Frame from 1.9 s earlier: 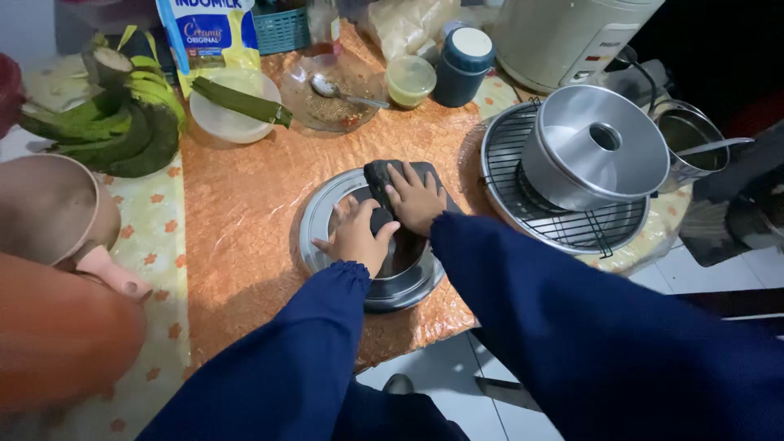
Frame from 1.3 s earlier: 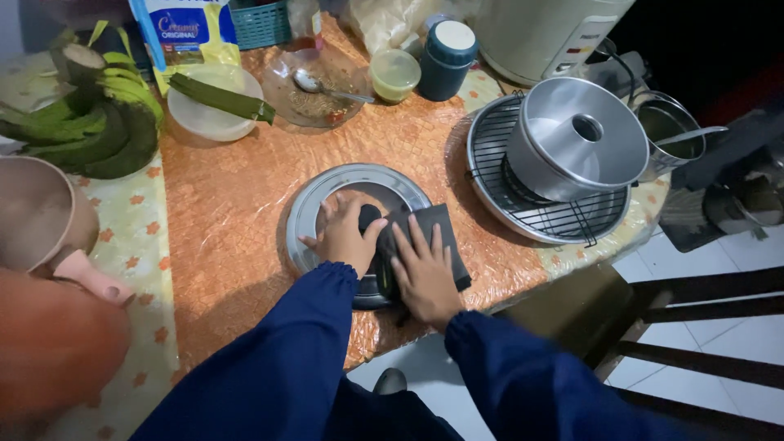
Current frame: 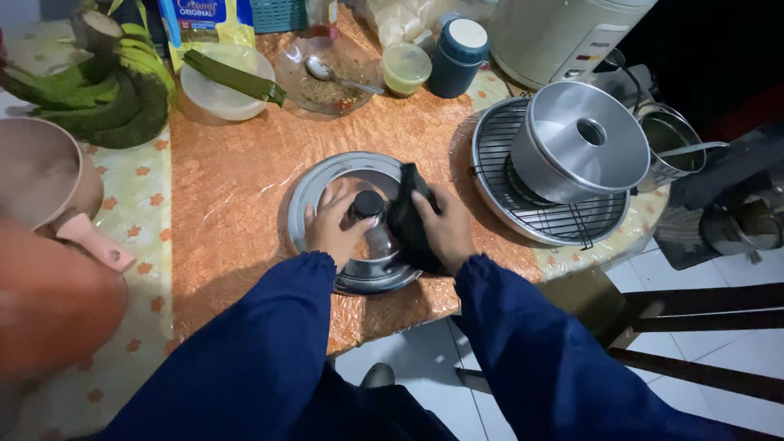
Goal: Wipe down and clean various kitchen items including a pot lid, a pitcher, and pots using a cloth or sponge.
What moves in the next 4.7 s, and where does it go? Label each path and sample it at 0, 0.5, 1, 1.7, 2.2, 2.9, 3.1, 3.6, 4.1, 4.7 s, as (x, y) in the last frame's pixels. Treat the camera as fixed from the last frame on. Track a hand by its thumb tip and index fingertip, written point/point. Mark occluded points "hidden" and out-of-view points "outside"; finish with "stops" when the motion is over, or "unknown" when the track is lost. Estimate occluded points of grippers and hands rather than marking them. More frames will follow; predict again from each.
steel and glass pot lid: (360, 222) (365, 223) (363, 220) (354, 213) (355, 211) (373, 185) (372, 179) (375, 181) (378, 180) (385, 173)
dark grey cloth: (414, 223) (379, 210) (372, 202) (403, 210) (401, 187) (414, 159) (423, 182) (398, 221) (425, 218) (439, 242)
left hand: (373, 225)/(363, 195) (360, 226)/(359, 198) (357, 230)/(354, 186) (343, 250)/(326, 157) (348, 246)/(325, 154) (349, 254)/(331, 186) (348, 247)/(336, 184) (342, 247)/(341, 184) (348, 251)/(348, 184) (396, 189)/(369, 155)
right hand: (413, 197)/(417, 196) (370, 182)/(389, 186) (359, 175)/(379, 173) (385, 214)/(394, 186) (386, 187)/(394, 162) (403, 167)/(414, 146) (400, 176)/(416, 155) (368, 241)/(381, 206) (396, 221)/(415, 190) (418, 244)/(442, 213)

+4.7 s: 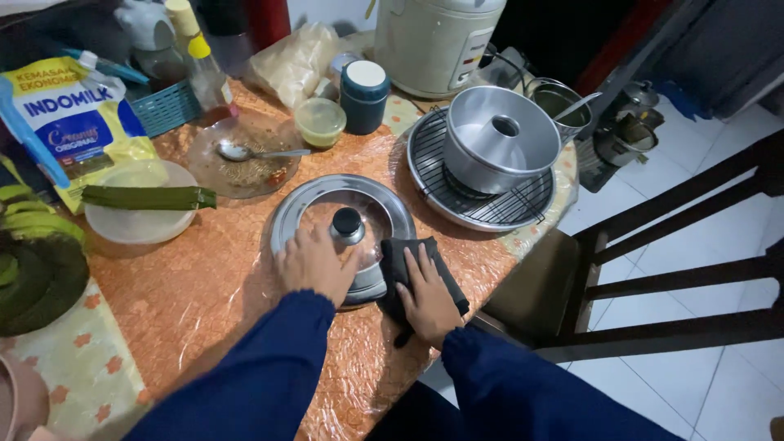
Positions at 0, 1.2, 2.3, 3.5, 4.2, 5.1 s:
steel and glass pot lid: (342, 239) (335, 251) (319, 279) (335, 275) (343, 262) (337, 259)
dark grey cloth: (419, 279) (444, 271) (444, 271) (423, 221) (356, 256) (344, 251)
left hand: (358, 249)/(319, 228) (320, 232)/(293, 227) (228, 265)/(255, 259) (247, 262)/(273, 261) (265, 252)/(260, 238) (253, 263)/(247, 256)
right hand: (400, 288)/(409, 250) (380, 253)/(368, 258) (318, 362)/(297, 330) (427, 232)/(431, 208) (338, 269)/(352, 235) (361, 267)/(350, 244)

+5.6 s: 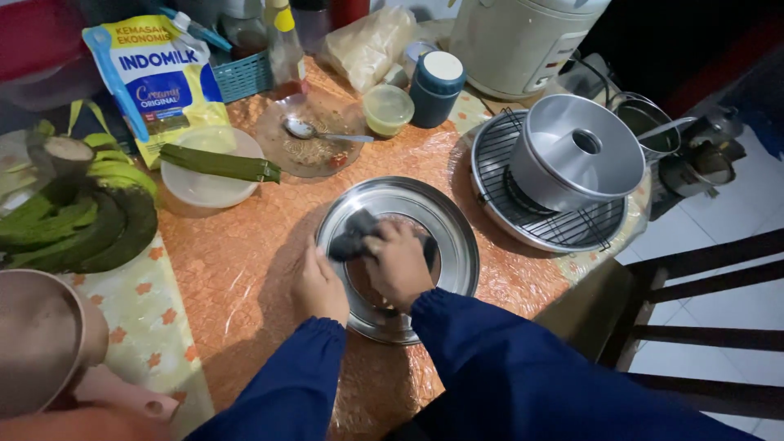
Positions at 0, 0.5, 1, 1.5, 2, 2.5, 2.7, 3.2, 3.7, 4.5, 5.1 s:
dark grey cloth: (368, 238) (388, 304) (402, 247) (394, 292) (427, 307) (456, 223) (449, 241) (385, 323) (445, 269) (379, 344) (446, 263)
left hand: (320, 251)/(311, 232) (308, 257)/(298, 239) (321, 244)/(310, 226) (317, 249)/(309, 229) (329, 243)/(321, 219) (322, 236)/(313, 214) (328, 232)/(320, 207) (324, 229)/(314, 211) (333, 226)/(328, 203) (322, 246)/(313, 215) (337, 213)/(331, 194)
right hand: (369, 259)/(366, 242) (399, 319)/(373, 302) (416, 240)/(412, 236) (410, 304)/(405, 295) (438, 313)/(427, 306) (468, 245)/(454, 225) (448, 269)/(440, 259) (389, 325)/(387, 312) (449, 292)/(447, 287) (363, 334)/(362, 319) (455, 282)/(447, 284)

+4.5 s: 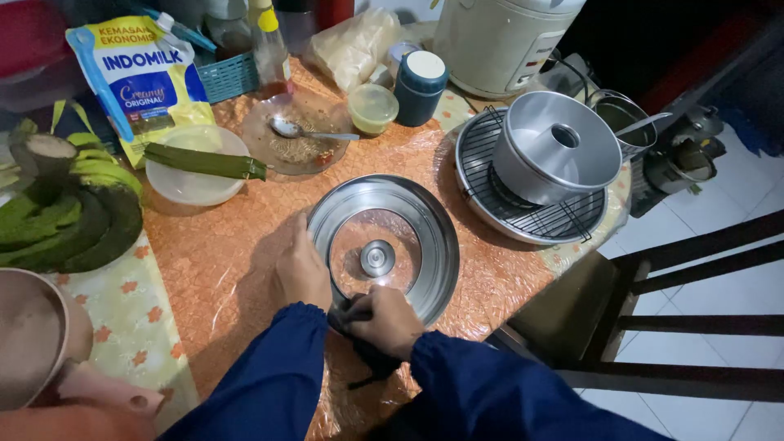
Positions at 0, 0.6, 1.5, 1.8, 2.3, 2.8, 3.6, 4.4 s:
steel and glass pot lid: (381, 256) (386, 244) (384, 244) (392, 243) (387, 245) (385, 256) (394, 256) (391, 229)
dark grey cloth: (368, 336) (432, 256) (417, 290) (448, 222) (400, 305) (442, 271) (386, 334) (422, 271)
left hand: (310, 241)/(301, 211) (324, 209)/(318, 191) (333, 289)/(297, 260) (340, 280)/(311, 241) (340, 281)/(320, 254) (332, 291)/(304, 253) (337, 291)/(310, 256) (353, 253)/(300, 246)
right hand: (352, 326)/(351, 313) (442, 275)/(435, 277) (420, 300)/(420, 293) (449, 246)/(450, 249) (402, 303)/(401, 294) (438, 284)/(438, 282) (369, 322)/(372, 310) (427, 288)/(418, 281)

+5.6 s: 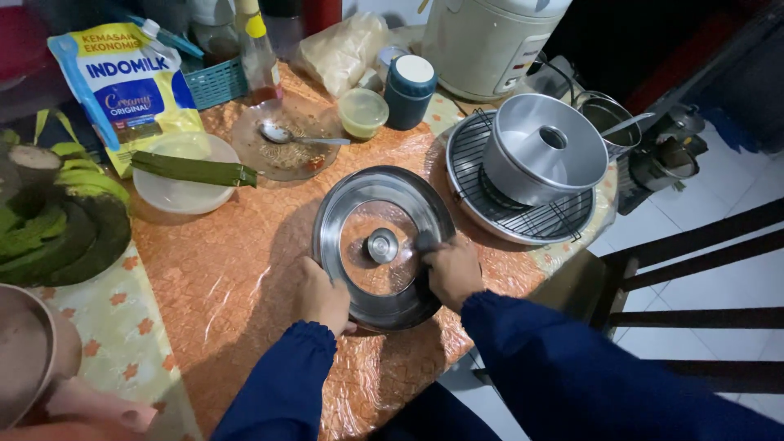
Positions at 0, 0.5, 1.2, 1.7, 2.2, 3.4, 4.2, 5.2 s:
dark grey cloth: (430, 246) (391, 323) (451, 243) (385, 338) (427, 289) (457, 274) (380, 332) (377, 332)
left hand: (336, 280)/(320, 272) (337, 282)/(321, 278) (341, 289)/(325, 270) (330, 296)/(307, 279) (335, 267)/(322, 256) (339, 281)/(330, 276) (331, 279)/(316, 274) (332, 292)/(313, 279)
right hand: (437, 270)/(425, 262) (379, 316)/(380, 303) (440, 265)/(442, 265) (371, 326)/(369, 314) (435, 297)/(428, 292) (444, 279)/(446, 277) (359, 312)/(365, 300) (378, 326)/(371, 315)

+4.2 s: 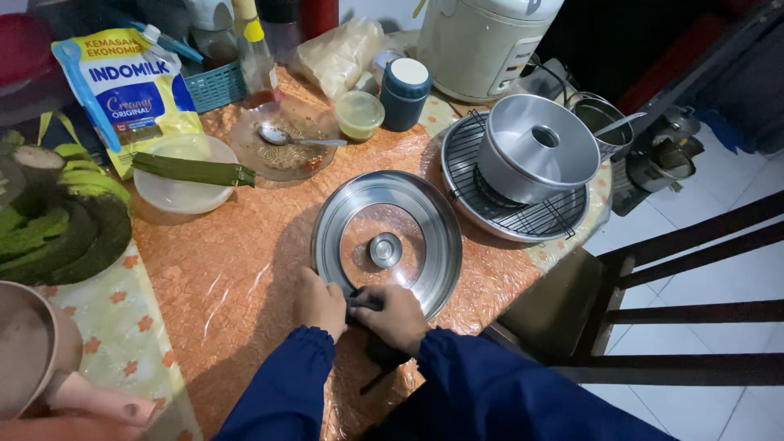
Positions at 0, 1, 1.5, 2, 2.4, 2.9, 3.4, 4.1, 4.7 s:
steel and glass pot lid: (386, 251) (385, 257) (382, 267) (392, 267) (390, 268) (388, 266) (397, 283) (394, 281) (334, 252)
dark grey cloth: (377, 331) (375, 331) (417, 312) (452, 218) (386, 230) (349, 256) (401, 272) (420, 300) (463, 247)
left hand: (328, 280)/(314, 276) (329, 293)/(311, 281) (324, 296)/(297, 267) (329, 285)/(303, 246) (328, 291)/(303, 252) (327, 291)/(301, 251) (335, 294)/(310, 260) (332, 299)/(313, 266) (272, 284)/(252, 258)
right hand: (356, 311)/(362, 300) (375, 325)/(368, 314) (422, 330)/(421, 320) (431, 248)/(437, 248) (377, 210)/(375, 201) (349, 293)/(329, 283) (403, 255)/(398, 248) (430, 265)/(442, 255) (476, 221)/(477, 211)

